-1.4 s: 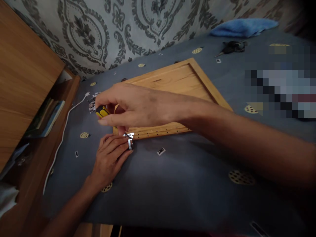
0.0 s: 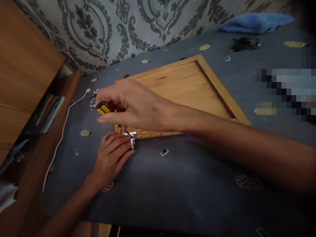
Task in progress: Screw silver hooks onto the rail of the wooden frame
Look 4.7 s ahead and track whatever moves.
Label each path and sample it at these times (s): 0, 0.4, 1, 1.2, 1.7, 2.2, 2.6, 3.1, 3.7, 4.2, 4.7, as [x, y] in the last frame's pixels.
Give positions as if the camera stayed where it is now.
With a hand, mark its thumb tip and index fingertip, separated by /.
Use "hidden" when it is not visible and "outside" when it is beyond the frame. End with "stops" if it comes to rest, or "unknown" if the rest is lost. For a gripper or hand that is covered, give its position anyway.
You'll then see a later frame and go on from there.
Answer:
yellow and black screwdriver: [113, 118] [114, 116] [113, 116] [106, 114] [110, 123] [108, 113] [104, 102] [112, 114] [115, 118] [109, 122] [111, 111]
right hand: [98, 117]/[108, 116] [97, 113]/[106, 112] [95, 113]/[108, 115] [91, 116]/[105, 116] [98, 121]/[113, 121] [96, 116]/[108, 113] [86, 91]/[103, 97] [98, 110]/[112, 109] [100, 117]/[113, 116] [101, 120]/[118, 119] [101, 113]/[115, 113]

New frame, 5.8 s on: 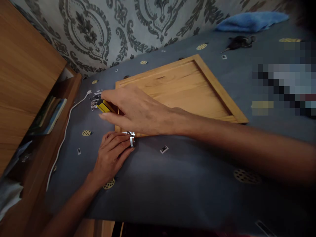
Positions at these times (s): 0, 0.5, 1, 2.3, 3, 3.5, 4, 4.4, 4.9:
yellow and black screwdriver: [109, 111] [107, 115] [106, 115] [107, 118] [110, 118] [119, 120] [117, 119] [117, 119] [103, 138]
left hand: [133, 147]/[135, 143] [133, 147]/[135, 143] [133, 147]/[135, 143] [133, 147]/[134, 143] [112, 119]/[111, 102] [119, 118]/[117, 99] [118, 116]/[112, 105] [117, 115]/[113, 105] [123, 135]/[110, 123]
right hand: [99, 112]/[112, 114] [99, 118]/[114, 119] [100, 117]/[115, 119] [98, 126]/[115, 119] [105, 124]/[87, 87] [141, 138]/[134, 139] [143, 139]/[134, 136] stops

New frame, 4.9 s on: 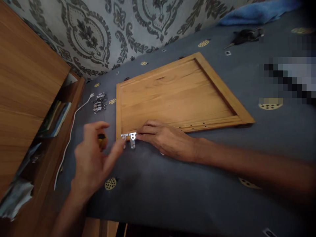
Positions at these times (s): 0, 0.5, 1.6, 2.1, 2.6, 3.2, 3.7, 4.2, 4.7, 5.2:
yellow and black screwdriver: [102, 141] [119, 146] hidden hidden [43, 138] [131, 108] [135, 107] stops
silver metal hook: hidden hidden hidden hidden hidden [98, 110] [98, 110] [97, 112] [96, 115] [96, 119]
left hand: [122, 138]/[109, 127] [133, 146]/[122, 143] unknown
right hand: [145, 140]/[135, 140] [145, 141]/[135, 141] [141, 140]/[135, 138] [141, 137]/[137, 137] [128, 144]/[119, 136] [142, 111]/[139, 109] [148, 111]/[145, 113] [147, 112]/[144, 114] [150, 114]/[147, 115] [151, 114]/[146, 114]

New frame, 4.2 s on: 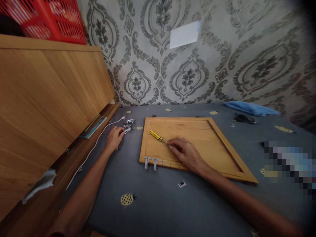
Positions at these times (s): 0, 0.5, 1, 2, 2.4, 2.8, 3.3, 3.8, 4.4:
silver metal hook: [127, 130] [125, 133] [126, 136] [139, 137] [158, 154] [168, 165] [175, 172] [169, 169] [166, 166]
left hand: [125, 132]/[124, 130] [125, 132]/[123, 131] [123, 135]/[123, 138] [136, 135]/[135, 135] [152, 148]/[154, 149] [166, 159]/[168, 160] [162, 173]/[170, 163] [166, 180]/[167, 159] [165, 175]/[166, 164]
right hand: [171, 146]/[166, 146] [172, 148]/[168, 148] [172, 148]/[167, 147] [173, 146]/[168, 145] [160, 158]/[158, 158] [164, 177]/[165, 178] [162, 174]/[170, 183] [165, 177]/[170, 183] [165, 172]/[168, 181]

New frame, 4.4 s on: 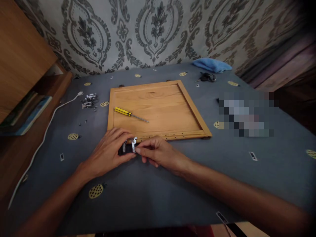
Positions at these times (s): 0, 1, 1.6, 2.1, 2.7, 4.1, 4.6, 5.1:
right hand: [135, 150]/[138, 159] [140, 149]/[132, 143] stops

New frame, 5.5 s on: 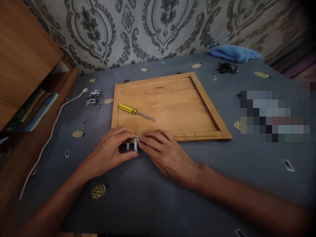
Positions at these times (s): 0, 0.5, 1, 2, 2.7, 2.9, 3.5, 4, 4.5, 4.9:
left hand: [137, 151]/[138, 141] [138, 151]/[139, 140] [139, 151]/[139, 140] [136, 153]/[136, 140] [135, 149]/[134, 138] [137, 151]/[137, 136] [135, 153]/[133, 135] [132, 153]/[133, 141] [134, 156]/[134, 139] [129, 149]/[127, 128]

